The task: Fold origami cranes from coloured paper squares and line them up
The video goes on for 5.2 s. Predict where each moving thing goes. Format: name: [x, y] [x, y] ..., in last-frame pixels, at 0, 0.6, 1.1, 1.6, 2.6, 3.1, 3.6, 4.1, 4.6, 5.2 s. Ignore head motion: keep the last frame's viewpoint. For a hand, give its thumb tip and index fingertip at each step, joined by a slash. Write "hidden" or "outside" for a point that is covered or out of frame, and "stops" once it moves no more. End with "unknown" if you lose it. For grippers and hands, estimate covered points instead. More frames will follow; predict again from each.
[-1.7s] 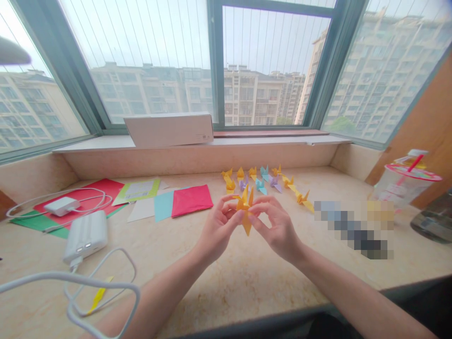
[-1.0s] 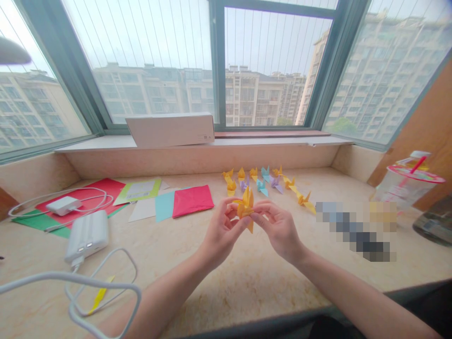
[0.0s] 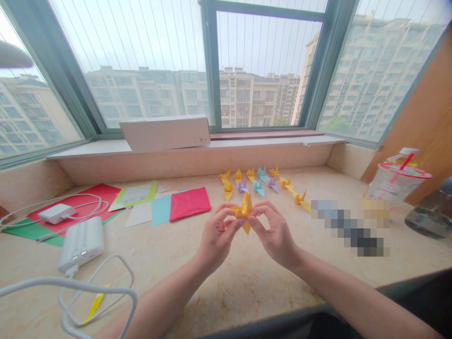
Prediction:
left hand: [246, 219]/[247, 219] [240, 214]/[240, 210] [241, 218]/[242, 209] [241, 221]/[249, 212] [246, 222]/[243, 223] [245, 216]/[240, 223] [246, 216]/[239, 210] [245, 214]/[245, 216] [245, 214]/[246, 218] [247, 219]/[243, 206]
right hand: [251, 218]/[251, 220] [252, 218]/[249, 215] [252, 221]/[248, 220] [254, 219]/[249, 218] [252, 220]/[250, 218] [249, 218]/[250, 221] [246, 216]/[246, 214] [244, 218]/[243, 215] [246, 216]/[243, 217] [248, 211]/[248, 198]

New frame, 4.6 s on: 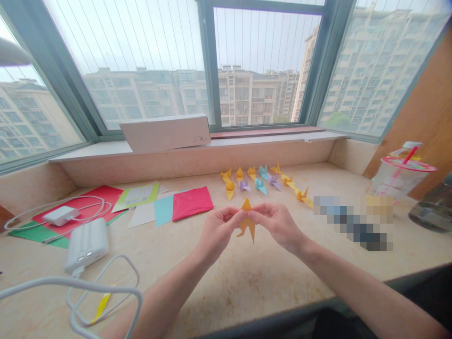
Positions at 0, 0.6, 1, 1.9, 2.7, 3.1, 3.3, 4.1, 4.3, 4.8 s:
yellow origami crane: [246, 217] [248, 211] [245, 210] [250, 209] [252, 209] [254, 210] [248, 204] [247, 210] [246, 213] [245, 214]
left hand: [247, 212]/[248, 215] [249, 216]/[245, 204] [246, 212]/[240, 209] [243, 209]/[242, 214] [249, 215]/[248, 222] [252, 220]/[247, 229] [247, 214]/[245, 221] [249, 216]/[244, 221] [244, 213]/[240, 205] [242, 211]/[240, 211]
right hand: [248, 213]/[246, 215] [251, 208]/[250, 196] [250, 212]/[252, 210] [261, 200]/[262, 198] [262, 198]/[265, 195] [260, 198]/[264, 194] [259, 198]/[261, 196] [252, 208]/[252, 200] [250, 211]/[247, 208] [250, 213]/[248, 213]

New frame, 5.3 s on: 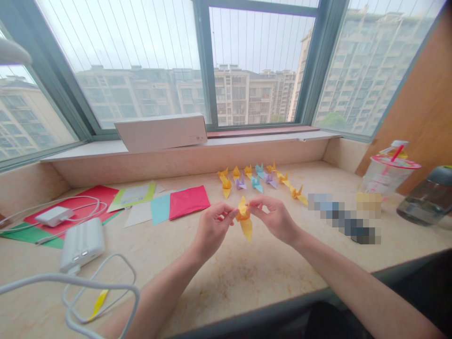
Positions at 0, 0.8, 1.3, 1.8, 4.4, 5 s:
yellow origami crane: [244, 215] [266, 196] [291, 195] [290, 196] [284, 194] [285, 194]
left hand: [237, 211]/[237, 219] [233, 210]/[229, 224] [236, 214]/[229, 227] [237, 216]/[230, 229] [234, 215]/[227, 227] [234, 215]/[227, 227]
right hand: [248, 208]/[246, 209] [270, 189]/[268, 191] [289, 179]/[286, 180] [299, 185]/[291, 186] [289, 185]/[287, 181] [290, 178]/[286, 179]

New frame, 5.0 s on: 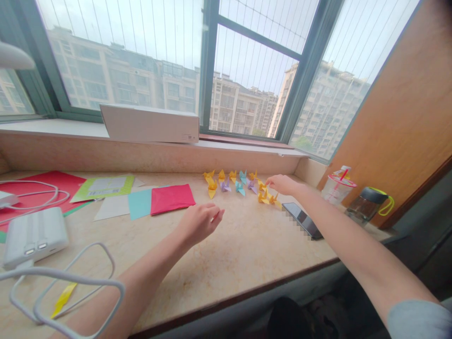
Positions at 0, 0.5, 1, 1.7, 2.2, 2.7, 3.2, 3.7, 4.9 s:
red paper square: [172, 198] [172, 198] [177, 195] [182, 191] [218, 187] [227, 196] [226, 197] [227, 200] [224, 191]
left hand: [222, 212]/[213, 223] [214, 210]/[208, 219] [177, 208]/[175, 211] [178, 197]/[174, 201] [200, 184]/[197, 188] [210, 191]/[205, 190] [201, 187]/[202, 189] [213, 196]/[206, 189] [210, 191]/[218, 205]
right hand: [270, 185]/[266, 186] [241, 189]/[237, 189] [229, 210]/[222, 210] [227, 213]/[219, 213] [233, 193]/[226, 192] [234, 194]/[229, 191] [238, 199]/[237, 195] [238, 192]/[234, 185] [231, 209]/[226, 211]

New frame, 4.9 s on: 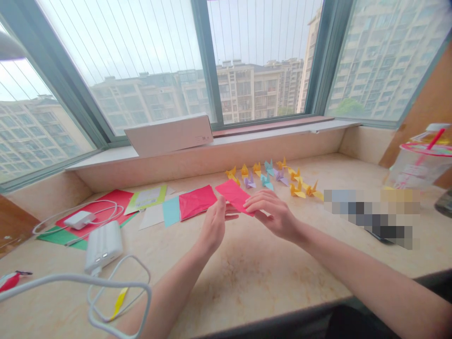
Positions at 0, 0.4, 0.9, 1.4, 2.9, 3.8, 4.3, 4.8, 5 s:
red paper square: [237, 197] [236, 195] [241, 197] [250, 206] [241, 199] [241, 208] [240, 215] [245, 227] [246, 228]
left hand: [225, 195]/[239, 207] [238, 202]/[238, 197] [240, 204]/[245, 203] [248, 214]/[251, 211] [243, 206]/[245, 213] [241, 208]/[240, 225] [235, 207]/[240, 227] [239, 208]/[230, 230] [240, 208]/[235, 234]
right hand: [252, 213]/[246, 217] [250, 218]/[238, 211] [250, 207]/[245, 203] [251, 198]/[251, 184] [250, 200]/[246, 192] [242, 215]/[242, 229] [240, 217]/[240, 229] [242, 215]/[251, 230] [245, 212]/[254, 229]

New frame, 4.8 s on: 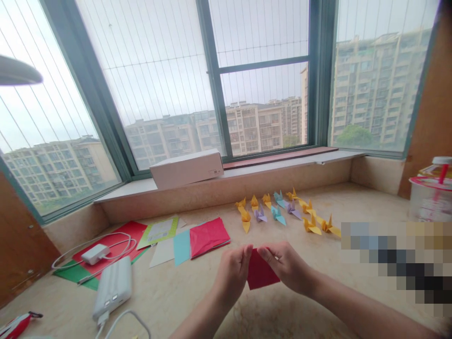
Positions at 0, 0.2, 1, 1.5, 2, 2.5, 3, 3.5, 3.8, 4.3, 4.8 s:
red paper square: [261, 269] [261, 270] [257, 236] [254, 234] [253, 235] [243, 228] [242, 231] [249, 230] [250, 229] [245, 229] [242, 234]
left hand: [252, 246]/[244, 271] [254, 246]/[250, 277] [258, 249]/[241, 222] [255, 245]/[248, 225] [249, 242]/[251, 228] [241, 234]/[243, 240] [244, 234]/[245, 240] [256, 242]/[262, 244] [262, 249]/[267, 246] [255, 242]/[261, 243] [253, 241]/[258, 242]
right hand: [256, 254]/[267, 273] [259, 251]/[270, 271] [261, 236]/[261, 249] [267, 234]/[263, 259] [260, 244]/[262, 262] [261, 246]/[265, 266] [264, 250]/[255, 241] [267, 233]/[263, 238] [267, 234]/[265, 235] [268, 228]/[264, 233] [267, 233]/[264, 235]

